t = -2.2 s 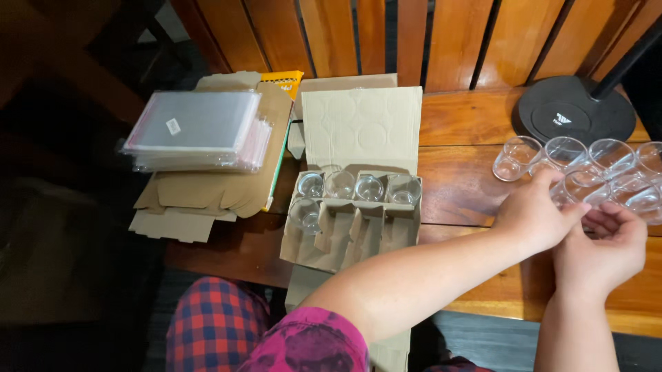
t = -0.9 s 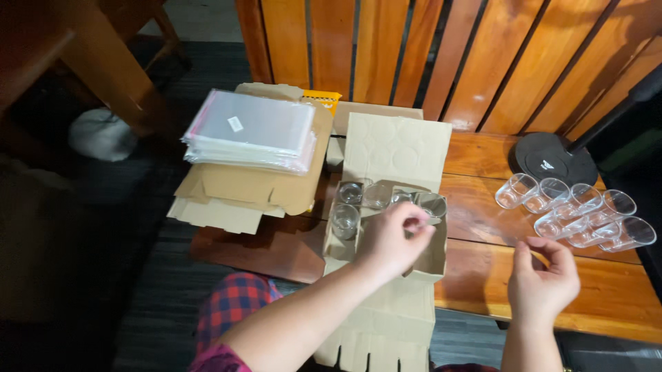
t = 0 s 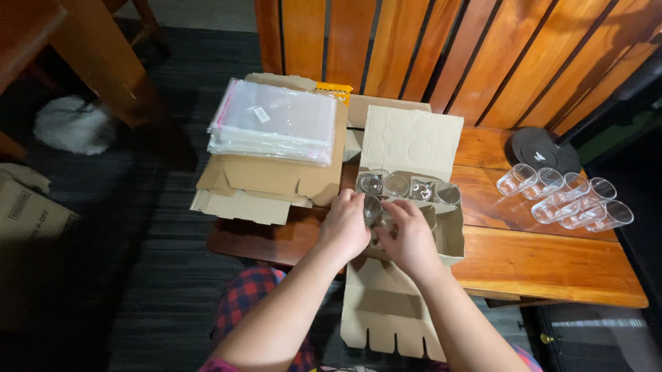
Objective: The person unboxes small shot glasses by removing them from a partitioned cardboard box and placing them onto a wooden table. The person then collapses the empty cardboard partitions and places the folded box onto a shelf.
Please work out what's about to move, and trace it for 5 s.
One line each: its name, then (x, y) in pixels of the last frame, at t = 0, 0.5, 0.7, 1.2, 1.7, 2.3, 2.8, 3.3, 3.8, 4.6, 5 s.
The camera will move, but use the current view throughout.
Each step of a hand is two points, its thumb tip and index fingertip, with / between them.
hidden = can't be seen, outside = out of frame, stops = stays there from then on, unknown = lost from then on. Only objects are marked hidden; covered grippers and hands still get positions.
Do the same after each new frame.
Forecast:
clear shot glass: (370, 210) (373, 209) (375, 209) (377, 208) (374, 208) (374, 210) (407, 204) (505, 210) (539, 201) stops
left hand: (363, 231)/(363, 206) (356, 219)/(355, 199) (354, 211)/(354, 201) (359, 205)/(356, 193) (357, 207)/(357, 195) (356, 215)/(358, 202) (403, 222)/(402, 193) (502, 225)/(507, 193) (544, 221)/(535, 191) (542, 213)/(527, 191) (544, 213)/(525, 192)
right hand: (379, 234)/(383, 206) (371, 227)/(382, 201) (372, 225)/(383, 201) (375, 223)/(384, 200) (373, 225)/(383, 203) (376, 229)/(386, 208) (404, 225)/(422, 199) (501, 223)/(530, 208) (531, 217)/(549, 208) (537, 211)/(555, 208) (538, 211)/(556, 207)

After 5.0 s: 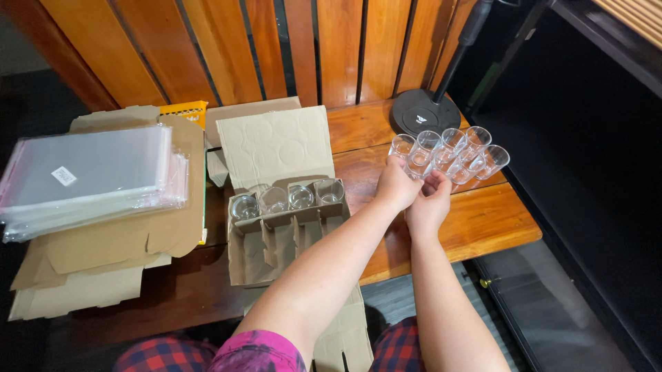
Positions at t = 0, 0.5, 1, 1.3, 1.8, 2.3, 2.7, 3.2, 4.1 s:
left hand: (422, 182)/(402, 165) (414, 193)/(398, 173) (296, 219)/(290, 207) (265, 228)/(260, 218) (310, 192)/(312, 183) (307, 190)/(313, 187) (305, 197)/(312, 186) (309, 193)/(314, 188) (331, 200)/(325, 170)
right hand: (418, 180)/(432, 172) (404, 190)/(418, 182) (369, 201)/(376, 197) (335, 203)/(340, 192) (347, 190)/(344, 176) (337, 204)/(335, 178) (329, 210)/(331, 182) (329, 205)/(334, 181) (334, 204)/(344, 168)

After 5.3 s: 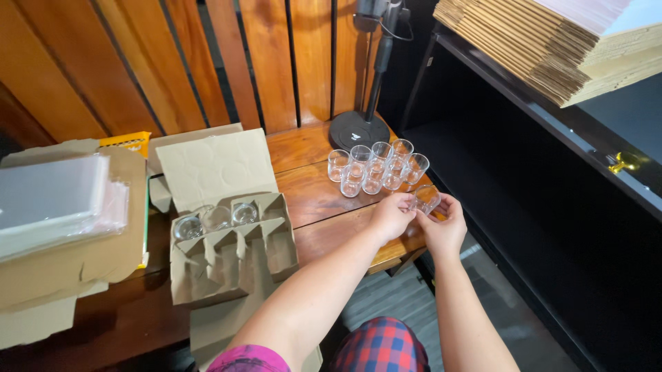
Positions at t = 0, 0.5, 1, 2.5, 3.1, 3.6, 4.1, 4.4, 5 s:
left hand: (417, 213)/(412, 196) (429, 206)/(420, 187) (431, 209)/(420, 189) (226, 225)/(227, 215) (226, 227)/(226, 213) (223, 226)/(227, 212) stops
right hand: (414, 210)/(439, 196) (416, 196)/(440, 185) (423, 201)/(449, 186) (234, 228)/(231, 218) (230, 228)/(232, 220) (230, 228)/(232, 218) (231, 228)/(232, 218) (230, 229)/(232, 219) (234, 217)/(241, 211)

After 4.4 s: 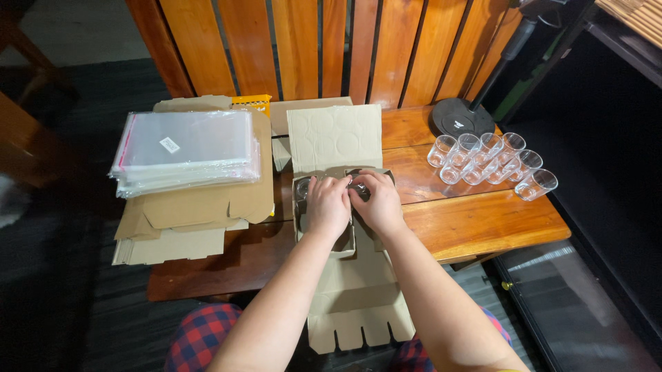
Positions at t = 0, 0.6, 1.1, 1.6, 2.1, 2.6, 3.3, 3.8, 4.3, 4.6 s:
clear shot glass: (359, 189) (352, 182) (357, 177) (395, 175) (447, 177) (489, 185) (517, 187) stops
left hand: (346, 191)/(351, 180) (346, 192)/(351, 181) (343, 189)/(349, 178) (373, 187)/(376, 170) (446, 185)/(444, 186) (499, 202)/(486, 177) (523, 200)/(513, 178) (528, 204)/(510, 185) (499, 222)/(490, 207) (413, 197)/(411, 185)
right hand: (352, 193)/(356, 185) (351, 183)/(356, 179) (348, 186)/(355, 165) (387, 182)/(399, 157) (457, 195)/(480, 176) (500, 207)/(522, 194) (521, 198)/(542, 190) (517, 200)/(539, 194) (536, 215)/(548, 211) (506, 199)/(513, 197)

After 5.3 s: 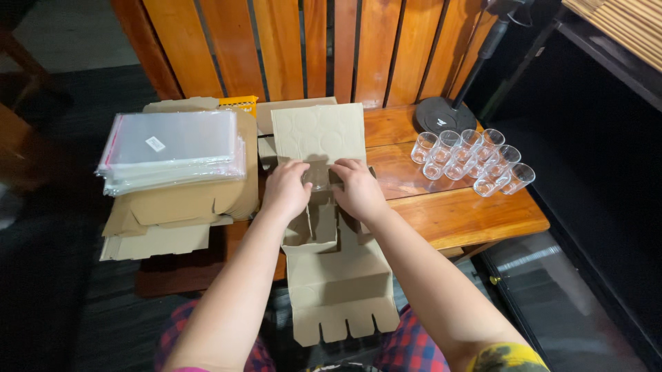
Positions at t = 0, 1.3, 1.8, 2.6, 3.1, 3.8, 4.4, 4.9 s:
clear shot glass: (320, 178) (319, 175) (321, 176) (335, 162) (405, 163) (478, 187) (477, 182) (473, 182)
left hand: (309, 184)/(309, 167) (312, 185)/(308, 164) (317, 190)/(307, 172) (337, 179)/(327, 152) (404, 180)/(400, 148) (473, 200)/(466, 181) (476, 195)/(467, 179) (476, 211)/(463, 188)
right hand: (337, 190)/(332, 169) (329, 185)/(327, 166) (327, 188)/(327, 172) (340, 177)/(346, 151) (406, 182)/(423, 154) (475, 200)/(499, 186) (478, 195)/(500, 187) (489, 197)/(498, 196)

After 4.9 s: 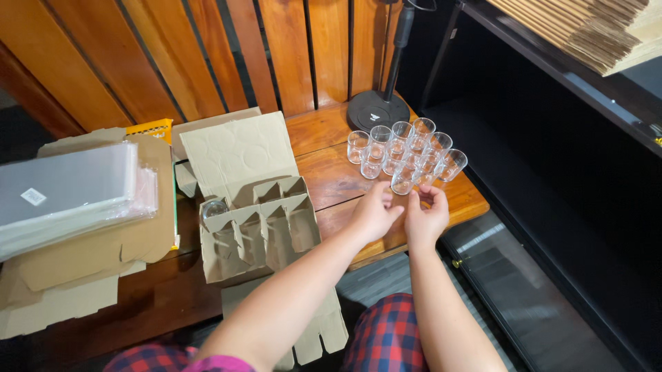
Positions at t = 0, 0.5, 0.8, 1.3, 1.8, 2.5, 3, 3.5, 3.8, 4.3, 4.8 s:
clear shot glass: (214, 209) (214, 209) (214, 209) (214, 209) (214, 209) (215, 208) (208, 206) (203, 205) (207, 193) (250, 185) (321, 199)
left hand: (403, 209)/(390, 185) (291, 215)/(285, 195) (204, 222)/(208, 202) (216, 249)/(207, 221) (213, 247)/(203, 219) (190, 219)/(199, 217) (168, 218)/(185, 217) (182, 237)/(182, 212) (192, 221)/(178, 189) (238, 198)/(245, 198) (325, 218)/(306, 195)
right hand: (414, 191)/(423, 188) (360, 190)/(364, 189) (281, 208)/(270, 190) (270, 232)/(249, 208) (269, 228)/(250, 208) (213, 216)/(207, 214) (215, 211)/(210, 207) (195, 215)/(186, 200) (187, 215)/(179, 185) (247, 203)/(255, 171) (316, 221)/(330, 195)

